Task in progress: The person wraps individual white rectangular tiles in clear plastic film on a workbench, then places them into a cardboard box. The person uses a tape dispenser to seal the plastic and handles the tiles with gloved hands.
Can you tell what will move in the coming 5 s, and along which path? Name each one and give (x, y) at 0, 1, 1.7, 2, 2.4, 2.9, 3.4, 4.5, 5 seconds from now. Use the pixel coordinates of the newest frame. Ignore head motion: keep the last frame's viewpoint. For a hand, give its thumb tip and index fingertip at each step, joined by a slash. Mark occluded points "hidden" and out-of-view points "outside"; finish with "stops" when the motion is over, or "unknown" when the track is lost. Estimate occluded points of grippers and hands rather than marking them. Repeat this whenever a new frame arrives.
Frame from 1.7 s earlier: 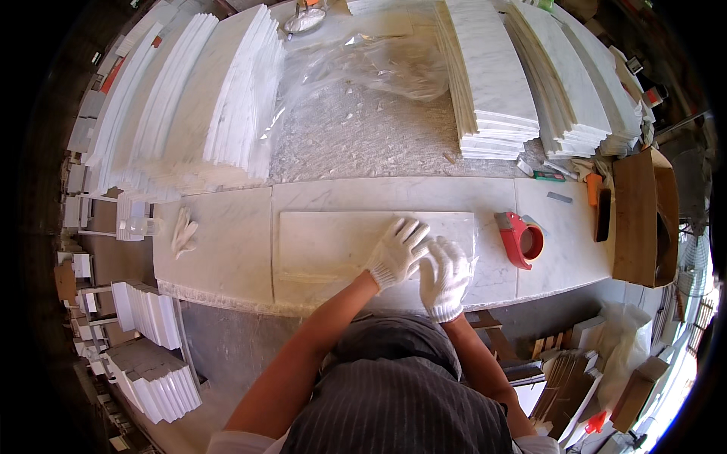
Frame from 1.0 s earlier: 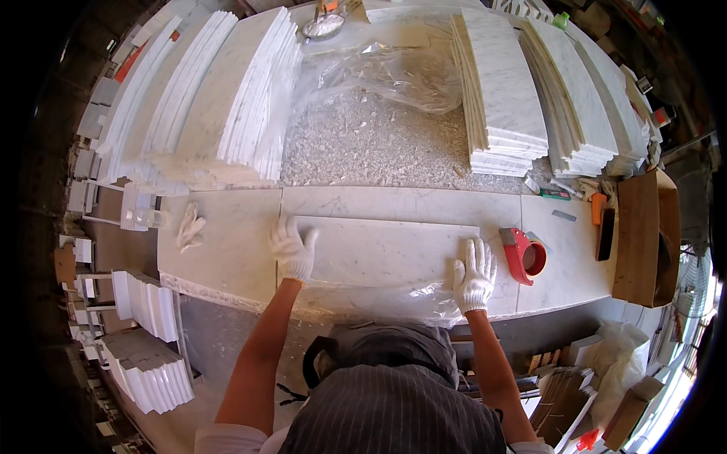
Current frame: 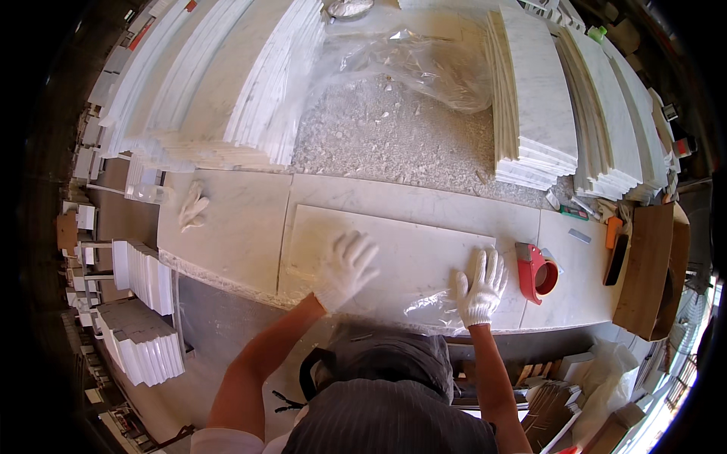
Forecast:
white marble tile: (231, 62) (231, 62) (246, 52) (260, 55) (253, 61) (228, 49) (377, 237) (394, 261) (395, 258)
left hand: (372, 271)/(369, 245) (347, 271)/(351, 257) (239, 63)/(219, 65) (260, 58)/(230, 58) (284, 62)/(263, 38) (203, 43)/(197, 48) (339, 229)/(330, 225) (374, 290)/(391, 247) (371, 292)/(391, 251)
right hand: (462, 275)/(485, 252) (452, 279)/(482, 254) (452, 281)/(482, 257) (457, 282)/(485, 259) (457, 283)/(484, 259) (457, 280)/(483, 256) (487, 274)/(493, 253) (469, 274)/(498, 254) (473, 268)/(501, 247)

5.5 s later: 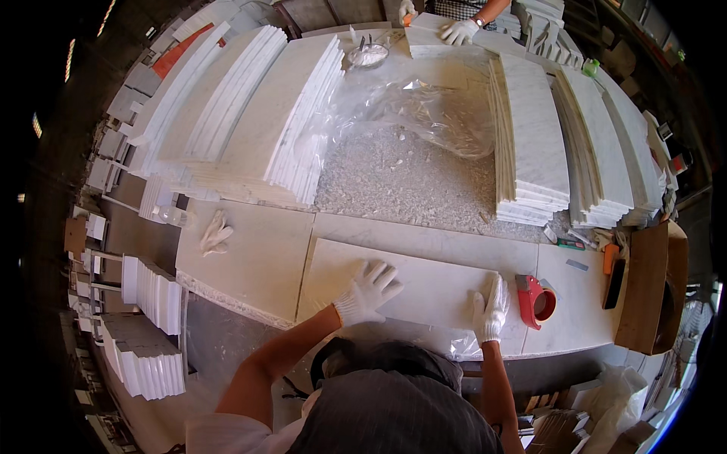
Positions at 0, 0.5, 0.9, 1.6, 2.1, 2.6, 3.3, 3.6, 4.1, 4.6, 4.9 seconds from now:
white marble tile: (400, 286) (409, 281) (395, 283) (404, 283) (405, 286) (402, 288) (408, 285) (428, 297) hidden hidden hidden
white marble tile: (207, 91) (207, 91) (207, 91) (211, 92) (217, 95) (219, 90) (414, 205) (429, 270) (416, 281) (417, 286) (416, 289)
left hand: (385, 315)/(398, 280) (346, 268)/(323, 242) (315, 202)/(303, 178) (210, 94)/(195, 101) (250, 84)/(225, 71) (225, 92)/(219, 89) (330, 227)/(322, 215) (394, 280)/(391, 265) (383, 293)/(396, 281) (384, 302)/(401, 289) (388, 313)/(405, 299)
right hand: (477, 297)/(499, 277) (477, 296)/(501, 277) (479, 297)/(500, 277) (477, 291)/(499, 273) (483, 292)/(501, 275) (483, 301)/(501, 283) (480, 294)/(498, 282) (481, 293)/(498, 281) (484, 298)/(496, 283) (501, 299)/(507, 289) (510, 301)/(509, 291)

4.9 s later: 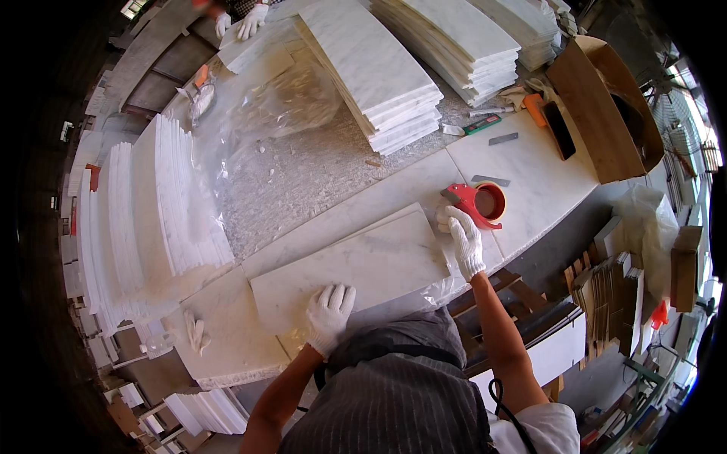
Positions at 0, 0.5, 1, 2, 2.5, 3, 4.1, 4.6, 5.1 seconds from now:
flat gray metal blade: (491, 180) (491, 180) (491, 180) (522, 213) (522, 217) (533, 219) (403, 208) (402, 208) (421, 207)
right hand: (452, 221)/(446, 212) (444, 253)/(447, 238) (515, 187)/(517, 174) (527, 234)/(533, 228) (527, 238)/(532, 233) (533, 235)/(536, 233) (421, 196)/(417, 194) (422, 198)/(416, 197) (441, 198)/(435, 196)

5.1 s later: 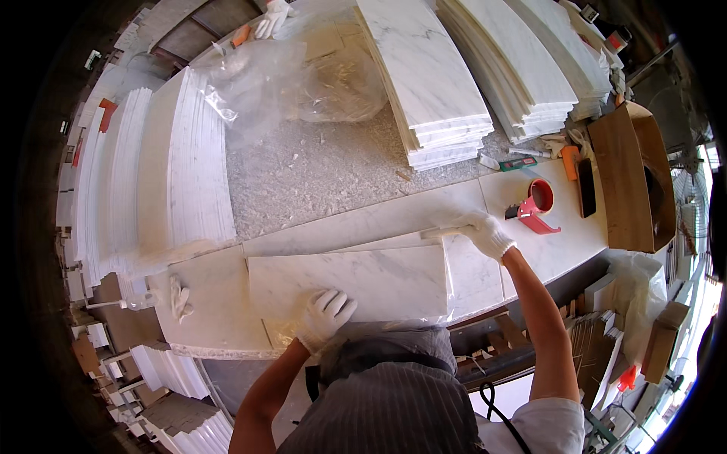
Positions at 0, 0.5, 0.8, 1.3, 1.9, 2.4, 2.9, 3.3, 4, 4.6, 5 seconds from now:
white marble tile: (350, 285) (354, 280) (354, 278) (354, 279) (356, 290) (357, 299) (349, 292) (338, 286) (352, 292) stops
crumpled clear plastic sheet: (290, 82) (290, 82) (290, 82) (242, 63) (255, 76) (271, 45) (307, 91) (332, 115) (322, 155) (317, 160) (301, 152)
flat gray metal blade: (441, 232) (479, 198) stops
green utility knife: (517, 163) (517, 163) (517, 163) (517, 163) (517, 163) (517, 163) (517, 163) (517, 163) (504, 173) (481, 168) (310, 166)
left hand: (345, 311)/(355, 303) (347, 312)/(359, 294) (341, 282)/(341, 254) (240, 57)/(208, 57) (226, 41)/(223, 42) (315, 62)/(307, 54) (302, 122)/(307, 103) (321, 151)/(332, 133) (313, 198)/(325, 184) (323, 200)/(332, 184) (319, 215)/(322, 198)
right hand: (462, 227)/(456, 223) (436, 271)/(449, 246) (427, 272)/(436, 250) (433, 270)/(440, 254) (438, 276)/(447, 259) (436, 280)/(445, 265) (429, 276)/(433, 258) (434, 262)/(446, 243) (513, 168)/(513, 168) (480, 182)/(484, 162) (327, 188)/(319, 172)

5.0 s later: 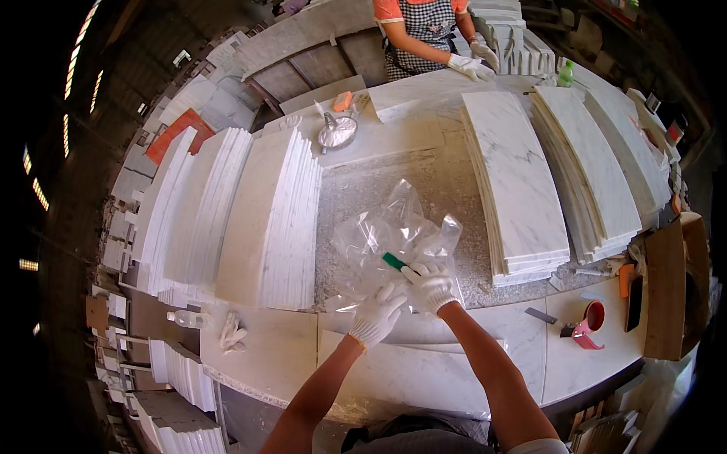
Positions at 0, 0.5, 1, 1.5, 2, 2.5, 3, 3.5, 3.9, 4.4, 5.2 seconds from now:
white marble tile: (403, 377) (414, 372) (414, 362) (414, 365) (416, 364) (417, 361) (415, 364) stops
clear plastic wrapping film: (392, 411) (392, 411) (392, 411) (392, 411) (392, 411) (392, 411) (392, 411) (392, 411) (392, 411) (409, 415) (402, 419)
left hand: (397, 311)/(403, 296) (335, 370)/(324, 352) (337, 371)/(320, 355) (338, 381)/(320, 368) (339, 380)/(327, 367) (337, 366)/(326, 356) (333, 369)/(330, 368) (332, 368)/(330, 368) (332, 367)/(330, 366) (335, 396)/(313, 384) (334, 391)/(340, 393)
right hand: (408, 286)/(404, 270) (496, 333)/(501, 308) (492, 372)/(508, 356) (491, 358)/(505, 344) (493, 356)/(508, 343) (495, 356)/(512, 343) (495, 354)/(511, 340) (497, 351)/(512, 338) (498, 350)/(511, 336) (488, 399)/(517, 372) (497, 394)/(485, 397)

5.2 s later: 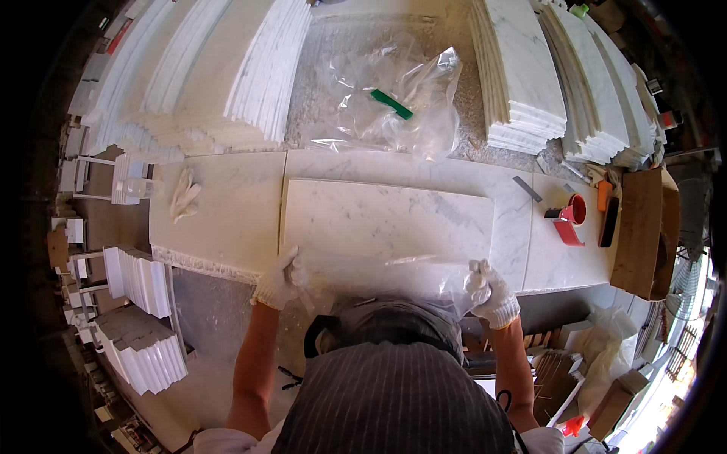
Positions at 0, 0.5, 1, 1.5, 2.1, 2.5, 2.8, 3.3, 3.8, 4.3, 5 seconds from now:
clear plastic wrapping film: (386, 275) (389, 207) (393, 208) (391, 208) (392, 223) (388, 226) (385, 221) (384, 220) (387, 218) (390, 229) (384, 237)
left hand: (296, 253)/(302, 256) (348, 251)/(340, 223) (315, 208)/(283, 192) (304, 173)/(301, 174) (302, 195)/(298, 200) (302, 189)/(297, 195) (295, 177)/(291, 175) (179, 57)/(167, 49) (155, 59)/(143, 72) (195, 32)/(175, 36) (175, 55)/(171, 40)
right hand: (485, 261)/(472, 263) (439, 253)/(439, 232) (470, 217)/(495, 205) (482, 192)/(482, 192) (482, 209)/(482, 211) (484, 207)/(481, 210) (482, 204)/(481, 207) (486, 205)/(485, 213) stops

